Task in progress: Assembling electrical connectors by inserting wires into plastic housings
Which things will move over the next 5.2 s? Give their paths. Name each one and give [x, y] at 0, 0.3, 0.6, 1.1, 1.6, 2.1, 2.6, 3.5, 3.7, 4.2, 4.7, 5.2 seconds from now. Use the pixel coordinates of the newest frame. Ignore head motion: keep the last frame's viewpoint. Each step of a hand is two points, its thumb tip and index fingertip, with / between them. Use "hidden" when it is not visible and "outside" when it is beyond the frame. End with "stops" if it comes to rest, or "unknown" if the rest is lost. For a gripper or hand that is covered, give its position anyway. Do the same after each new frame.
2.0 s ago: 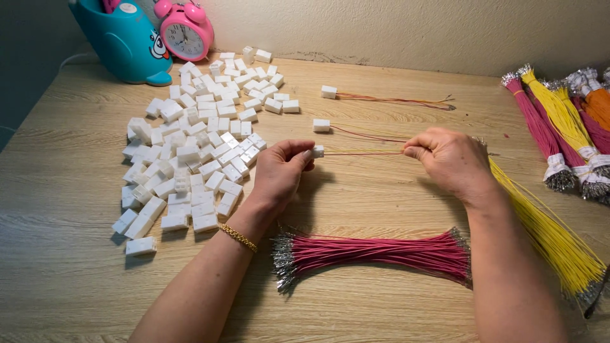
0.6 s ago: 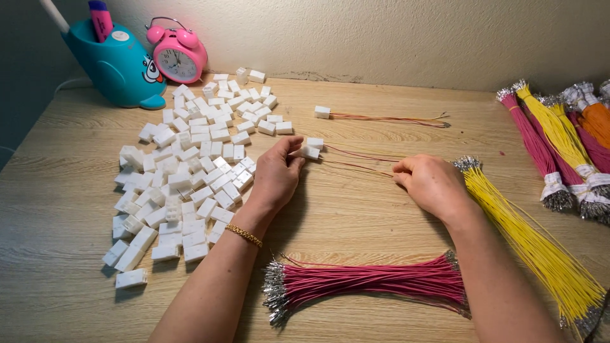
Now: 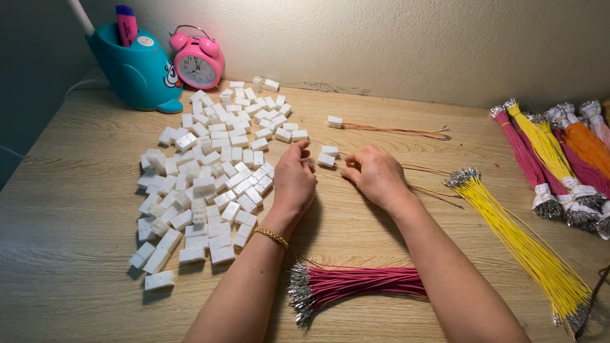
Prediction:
white plastic connector housing: [291, 127] [291, 127] [291, 127] [291, 127] [291, 127] [291, 127] [291, 127] [291, 127] [291, 127] [305, 150] [324, 182] [323, 198]
left hand: [305, 161]/[307, 143] [314, 165]/[313, 144] [321, 168]/[319, 150] [325, 172]/[326, 154] [330, 167]/[329, 158] [327, 170]/[319, 147] [323, 164]/[316, 143] [277, 146]/[273, 123] [276, 147]/[279, 133] [306, 139]/[304, 139] [330, 180]/[331, 166] [328, 193]/[325, 185]
right hand: [343, 171]/[345, 162] [342, 164]/[342, 164] [350, 161]/[346, 163] [347, 164]/[346, 164] [356, 166]/[356, 164] [348, 150]/[350, 140] [332, 149]/[330, 143] [365, 161]/[366, 158] [363, 159]/[366, 155] [378, 225]/[376, 213] [484, 198]/[481, 192] [484, 199]/[487, 196]

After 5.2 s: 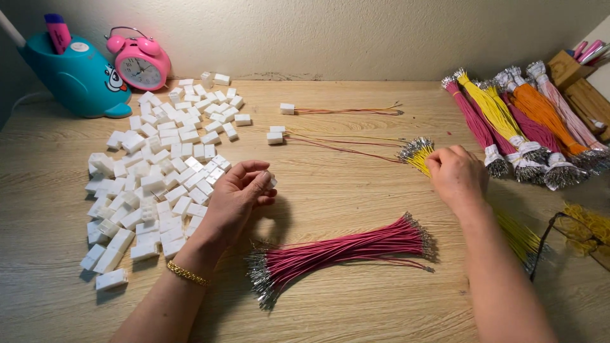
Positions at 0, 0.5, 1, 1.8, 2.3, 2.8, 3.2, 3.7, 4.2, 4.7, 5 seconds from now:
single yellow wire with metal terminals: hidden hidden hidden hidden hidden hidden [477, 192] [460, 208] [426, 165] [423, 166] [434, 159]
left hand: [268, 173]/[268, 166] [275, 182]/[274, 173] [275, 183]/[274, 172] [279, 186]/[278, 175] [279, 186]/[279, 175] [273, 185]/[274, 174] [272, 182]/[271, 169] [268, 185]/[262, 165] [267, 186]/[264, 163] [262, 178]/[260, 169] [268, 182]/[268, 166]
right hand: [429, 164]/[431, 160] [429, 168]/[441, 152] [407, 159]/[409, 153] [405, 146]/[406, 140] [440, 162]/[443, 163] [427, 161]/[432, 159] [415, 167]/[413, 164] [381, 175]/[382, 172] [431, 168]/[433, 165] [426, 165]/[433, 170] [434, 159]/[435, 158]

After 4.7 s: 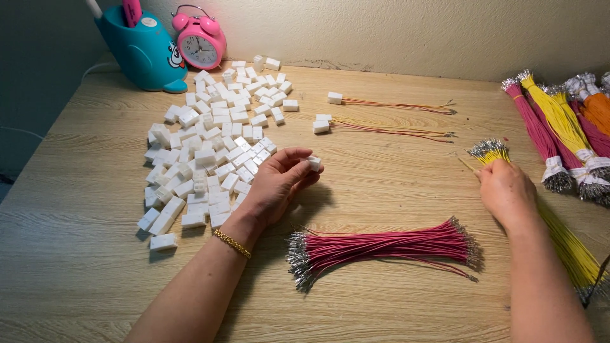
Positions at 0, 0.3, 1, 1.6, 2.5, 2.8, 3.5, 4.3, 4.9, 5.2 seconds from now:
white plastic connector housing: [314, 163] [316, 163] [326, 165] [326, 164] [327, 166] stops
single yellow wire with metal terminals: [475, 171] [489, 165] [462, 172] [433, 179] [424, 192] [432, 193] [430, 191] [417, 188] [412, 187] [408, 188]
left hand: [310, 164]/[309, 155] [315, 169]/[316, 154] [327, 174]/[326, 155] [325, 171]/[324, 154] [326, 173]/[326, 157] stops
right hand: [478, 171]/[485, 176] [489, 165]/[490, 164] [557, 117]/[564, 107] [359, 156]/[359, 155] [355, 160]/[358, 166] [358, 160]/[362, 166] [352, 162]/[355, 167] [346, 165]/[346, 168] stops

